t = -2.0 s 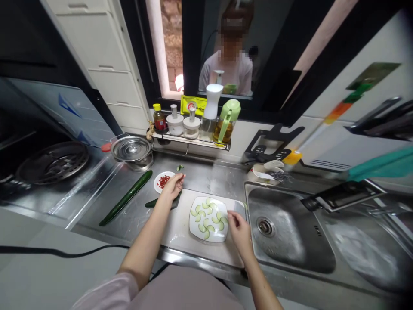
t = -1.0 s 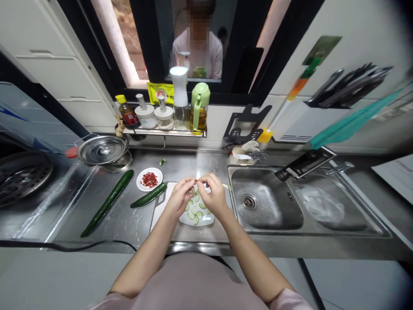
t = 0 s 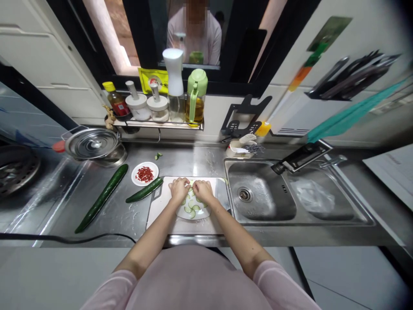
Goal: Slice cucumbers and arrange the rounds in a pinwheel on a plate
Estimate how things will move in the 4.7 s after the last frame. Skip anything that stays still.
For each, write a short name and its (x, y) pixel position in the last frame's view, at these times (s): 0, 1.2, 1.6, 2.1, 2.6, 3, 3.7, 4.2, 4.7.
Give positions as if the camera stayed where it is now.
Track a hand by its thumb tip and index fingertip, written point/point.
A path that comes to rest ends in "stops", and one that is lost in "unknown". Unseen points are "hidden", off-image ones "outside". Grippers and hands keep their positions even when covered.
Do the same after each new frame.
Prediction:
left hand: (190, 185)/(189, 184) (191, 185)/(191, 186) (192, 185)/(191, 186) (191, 185)/(190, 185) (186, 182)/(185, 182) (151, 177)/(150, 177) (146, 178)/(144, 180) (145, 177)/(144, 175) (156, 172)/(157, 168)
right hand: (194, 186)/(194, 188) (195, 186)/(195, 188) (195, 187)/(194, 188) (196, 186)/(195, 187) (196, 185)/(195, 186) (196, 187)/(196, 188) (199, 191)/(198, 193) (200, 192)/(199, 194) (195, 189)/(193, 191)

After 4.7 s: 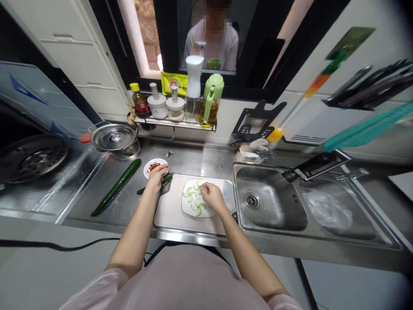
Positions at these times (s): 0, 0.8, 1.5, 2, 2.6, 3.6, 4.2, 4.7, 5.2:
small red chili piece: (167, 165) (181, 172) (203, 182) (209, 187) (208, 195) (211, 197) stops
left hand: (167, 168)/(168, 165) (180, 172)/(181, 171) (200, 185)/(203, 182) (207, 188)/(206, 189) (205, 196)/(207, 195) (209, 197)/(209, 198) stops
right hand: (203, 187)/(201, 189) (198, 184)/(197, 186) (205, 185)/(205, 186) (211, 188)/(211, 189) (214, 198)/(213, 200) (212, 198)/(212, 199) (213, 197)/(213, 198) stops

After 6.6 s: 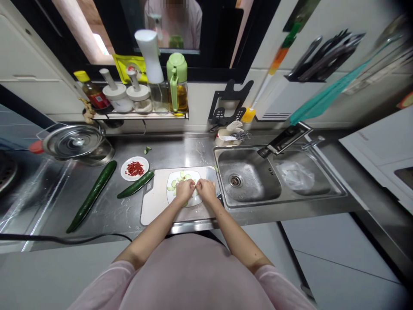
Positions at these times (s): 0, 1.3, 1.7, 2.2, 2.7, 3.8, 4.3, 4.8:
left hand: (191, 185)/(194, 185) (188, 185)/(189, 182) (167, 172)/(167, 169) (137, 164)/(139, 162) (143, 163)/(142, 165) (142, 162)/(143, 163) (140, 158)/(142, 160) (136, 160)/(137, 161)
right hand: (198, 185)/(198, 186) (204, 183)/(204, 186) (205, 182)/(205, 184) (208, 183)/(209, 185) (212, 185)/(212, 187) (212, 187)/(213, 189) (206, 187)/(206, 188) (203, 186)/(204, 188)

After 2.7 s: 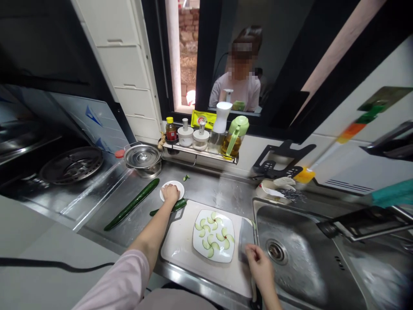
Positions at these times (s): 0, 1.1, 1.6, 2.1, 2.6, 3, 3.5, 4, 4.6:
small red chili piece: hidden hidden hidden hidden hidden (170, 189) (204, 204) (217, 221) (215, 228)
left hand: (178, 190)/(177, 191) (178, 189)/(178, 190) (178, 185)/(178, 187) (175, 186)/(175, 187) (173, 194)/(172, 194) (172, 191)/(172, 190) (204, 205)/(203, 200) (218, 226)/(217, 217) (212, 233)/(213, 227)
right hand: (247, 247)/(246, 249) (248, 249)/(246, 253) (240, 246)/(238, 247) (236, 243)/(235, 245) (237, 244)/(235, 247) (237, 245)/(235, 247) (221, 225)/(219, 224) (220, 226)/(217, 225) (219, 234)/(218, 236)

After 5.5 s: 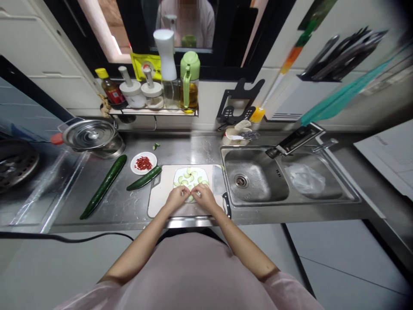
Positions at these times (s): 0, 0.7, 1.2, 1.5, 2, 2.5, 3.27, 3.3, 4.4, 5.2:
left hand: (189, 193)/(189, 193) (189, 191)/(188, 195) (189, 192)/(188, 194) (188, 192)/(188, 193) (188, 192)/(188, 194) (188, 192)/(188, 193) (169, 168)/(169, 166) (166, 166)/(166, 164) (143, 155)/(143, 155) (143, 154)/(143, 153)
right hand: (193, 192)/(192, 193) (192, 192)/(192, 194) (192, 192)/(193, 193) (194, 191)/(195, 192) (191, 190)/(192, 192) (194, 188)/(194, 189) (201, 183)/(202, 187) (200, 183)/(202, 187) (207, 182)/(207, 186) (203, 183)/(203, 186)

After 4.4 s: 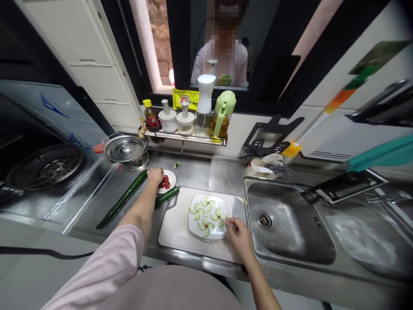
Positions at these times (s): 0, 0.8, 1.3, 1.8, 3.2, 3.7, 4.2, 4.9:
small red chili piece: hidden hidden hidden (161, 183) (205, 203) (199, 203) (194, 209) (196, 211)
left hand: (162, 173)/(163, 174) (163, 174)/(164, 172) (161, 179)/(162, 178) (162, 183)/(162, 182) (202, 205)/(204, 204) (198, 206)/(199, 200) (190, 212)/(193, 209) (193, 211)/(196, 209)
right hand: (226, 221)/(226, 225) (222, 221)/(221, 224) (220, 225)/(219, 228) (220, 227)/(219, 230) (208, 205)/(207, 208) (207, 207)/(205, 208) (199, 211)/(198, 213) (199, 210)/(198, 212)

